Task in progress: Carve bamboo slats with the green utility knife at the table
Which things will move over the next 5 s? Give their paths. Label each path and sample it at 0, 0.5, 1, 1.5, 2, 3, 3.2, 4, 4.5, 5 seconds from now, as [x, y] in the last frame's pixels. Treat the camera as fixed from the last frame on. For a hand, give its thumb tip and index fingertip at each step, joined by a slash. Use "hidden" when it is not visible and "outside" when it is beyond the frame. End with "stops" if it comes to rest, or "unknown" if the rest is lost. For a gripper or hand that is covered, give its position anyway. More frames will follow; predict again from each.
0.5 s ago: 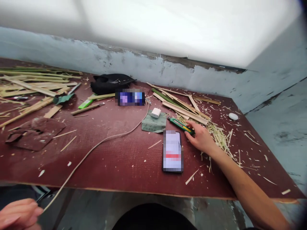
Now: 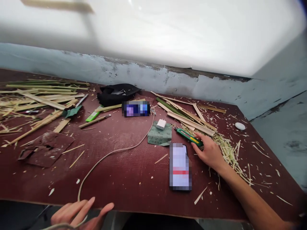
green utility knife: [189, 137] [189, 140] [201, 142] stops
smartphone with white timer screen: [180, 167] [180, 167] [181, 165] [187, 153] [232, 133] [205, 124] [199, 122] [135, 130] [133, 132] [134, 133]
green sandpaper sheet: [160, 135] [160, 135] [160, 135] [160, 135] [160, 135] [160, 135] [160, 135] [158, 135] [161, 135] [170, 139]
right hand: [193, 143]/[193, 133] [192, 144]/[191, 135] [188, 149]/[186, 143] [190, 149]/[185, 142] [237, 123]/[226, 126] unknown

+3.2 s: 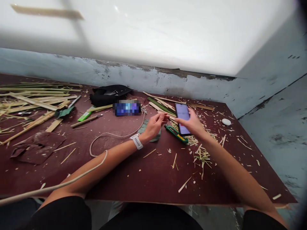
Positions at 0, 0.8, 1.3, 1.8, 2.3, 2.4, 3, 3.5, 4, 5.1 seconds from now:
green utility knife: [177, 134] [177, 134] [177, 134] [177, 134] [177, 134] [177, 134] [187, 134] [197, 134] [197, 131] [213, 135]
smartphone with white timer screen: [183, 119] [124, 128] [123, 130] stops
green sandpaper sheet: [155, 136] [145, 132] [149, 132] [157, 135] [170, 138] [170, 138] [172, 136] [176, 138] [167, 130] [171, 93]
white charger plug: [152, 123] [152, 123] [152, 123] [152, 123] [152, 123] [152, 123] [166, 126] [155, 121] stops
left hand: [164, 114]/[169, 116] [122, 119]/[123, 123] [118, 118]/[118, 118] [145, 134]/[148, 124] [170, 134]/[168, 126] [173, 134]/[169, 123] [167, 130]/[167, 122] [175, 151]/[178, 136] [160, 133]/[165, 130] [164, 105]/[166, 96]
right hand: [175, 120]/[185, 108] [147, 144]/[148, 133] [159, 140]/[156, 140] [167, 144]/[164, 142] [178, 144]/[175, 144] [178, 144]/[176, 144] [188, 141]/[188, 144] [189, 142]/[187, 140] [198, 135]/[198, 130] [183, 128]/[183, 124]

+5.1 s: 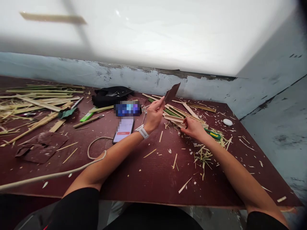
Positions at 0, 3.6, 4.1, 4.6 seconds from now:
green sandpaper sheet: [171, 93] [173, 109] stops

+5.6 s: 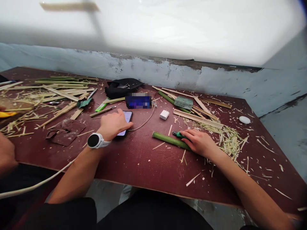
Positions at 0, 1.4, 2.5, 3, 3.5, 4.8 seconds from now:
green utility knife: [179, 135] [179, 135] [179, 135] [179, 135] [179, 135] [186, 134]
smartphone with white timer screen: [125, 121] hidden [115, 123] stops

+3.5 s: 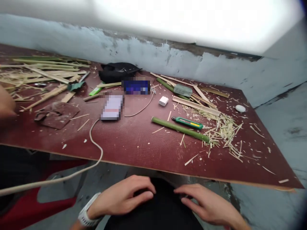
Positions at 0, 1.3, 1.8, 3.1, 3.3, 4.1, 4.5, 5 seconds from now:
green utility knife: [188, 123] [186, 119] [188, 121] [212, 116] [228, 110] [206, 105] [198, 111] [201, 106]
green bamboo slat: [180, 129] [181, 128] [182, 121] [190, 113] [193, 104] [188, 98] [178, 103] [182, 99]
left hand: [148, 196]/[152, 196] [178, 130]/[173, 124] [178, 122]/[176, 117] [177, 115]/[170, 116] [174, 112]/[172, 117] [178, 110]/[176, 114] [179, 108]/[177, 110] [185, 107]/[180, 109]
right hand: [184, 201]/[176, 193] [186, 122]/[188, 120] [185, 126]/[189, 116] [205, 117]/[205, 112] [223, 110]/[215, 115] [201, 113]/[198, 109] [202, 113]/[198, 114] [202, 114]/[198, 112]

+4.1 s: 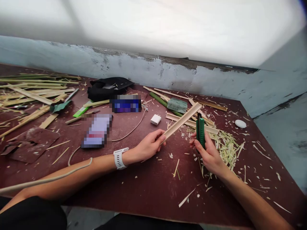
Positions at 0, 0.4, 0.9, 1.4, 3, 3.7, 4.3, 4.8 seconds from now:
green utility knife: [201, 130] [193, 136] [195, 134] [197, 137] [195, 152] [206, 141] [199, 150] [199, 147]
green bamboo slat: [180, 122] [168, 130] [174, 124] [181, 126] [190, 137] [190, 139] [183, 150] [185, 150]
left hand: [169, 137]/[168, 140] [169, 138]/[168, 137] [177, 135]/[172, 134] [171, 139]/[174, 140] [175, 160]/[177, 151] [175, 158]/[179, 153] [175, 157]/[180, 164] [177, 158]/[177, 169]
right hand: [196, 140]/[192, 134] [197, 140]/[193, 139] [196, 146]/[192, 140] [199, 145]/[193, 139] [190, 157]/[191, 152] [201, 146]/[204, 146] [197, 150]/[199, 147] [197, 147]/[200, 147]

